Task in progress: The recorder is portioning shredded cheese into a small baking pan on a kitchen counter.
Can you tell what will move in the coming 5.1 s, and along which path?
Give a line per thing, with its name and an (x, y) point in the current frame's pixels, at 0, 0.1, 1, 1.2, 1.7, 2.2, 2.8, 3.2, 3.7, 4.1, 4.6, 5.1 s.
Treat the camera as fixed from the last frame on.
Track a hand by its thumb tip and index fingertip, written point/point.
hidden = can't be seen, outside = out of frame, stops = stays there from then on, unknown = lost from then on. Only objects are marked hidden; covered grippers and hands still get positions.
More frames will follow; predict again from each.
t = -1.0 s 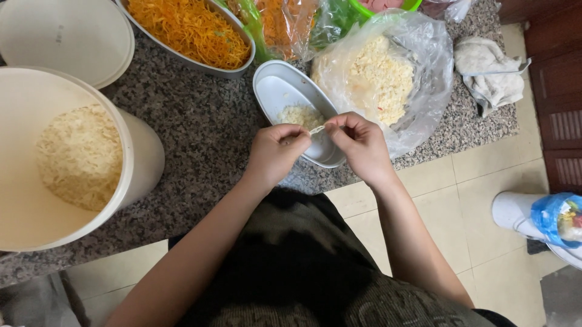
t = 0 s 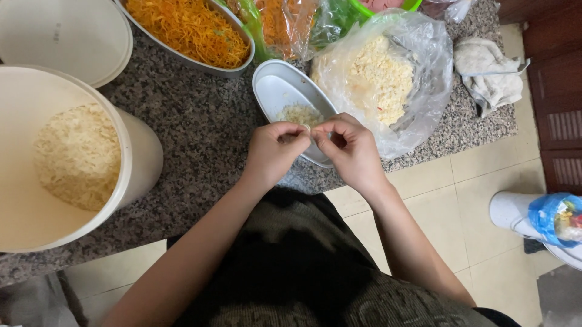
small clump of shredded white cheese: (309, 132) (309, 131) (309, 129) (312, 130) (314, 128) (311, 128) (298, 138) (304, 133) (307, 133) (305, 129) (302, 130) (297, 136)
left hand: (309, 137)/(307, 133) (310, 138)/(309, 135) (307, 135)/(305, 130) (313, 137)/(309, 130) (310, 137)/(309, 131) (309, 134)/(307, 129) (297, 120)/(306, 118) (303, 135)/(302, 115) (305, 135)/(301, 118) (300, 131)/(299, 118) (295, 127)/(299, 116) (292, 127)/(300, 115)
right hand: (314, 136)/(313, 135) (314, 136)/(315, 137) (314, 135)/(314, 135) (317, 135)/(317, 135) (328, 130)/(326, 131) (325, 127)/(320, 129) (332, 130)/(330, 121) (315, 136)/(315, 129) (314, 139)/(316, 132) (323, 132)/(322, 127) (322, 131)/(324, 119) (329, 127)/(329, 126)

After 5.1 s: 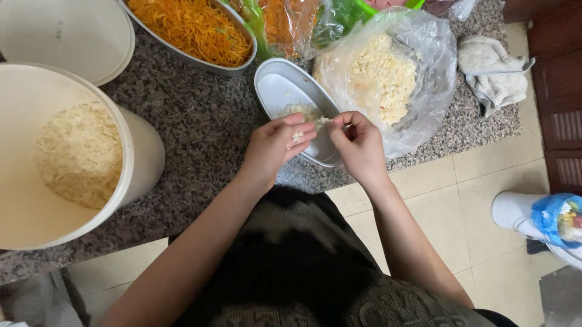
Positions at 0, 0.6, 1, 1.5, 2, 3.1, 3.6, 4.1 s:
small clump of shredded white cheese: (298, 136) (306, 132) (309, 130) stops
left hand: (294, 127)/(301, 115) (305, 136)/(300, 111) (304, 130)/(305, 123) (307, 132)/(307, 127) stops
right hand: (330, 127)/(330, 126) (314, 135)/(315, 133) (318, 134)/(317, 133) (323, 133)/(320, 130) (335, 124)/(331, 123) (325, 127)/(325, 124) (318, 133)/(319, 131) (321, 134)/(319, 131)

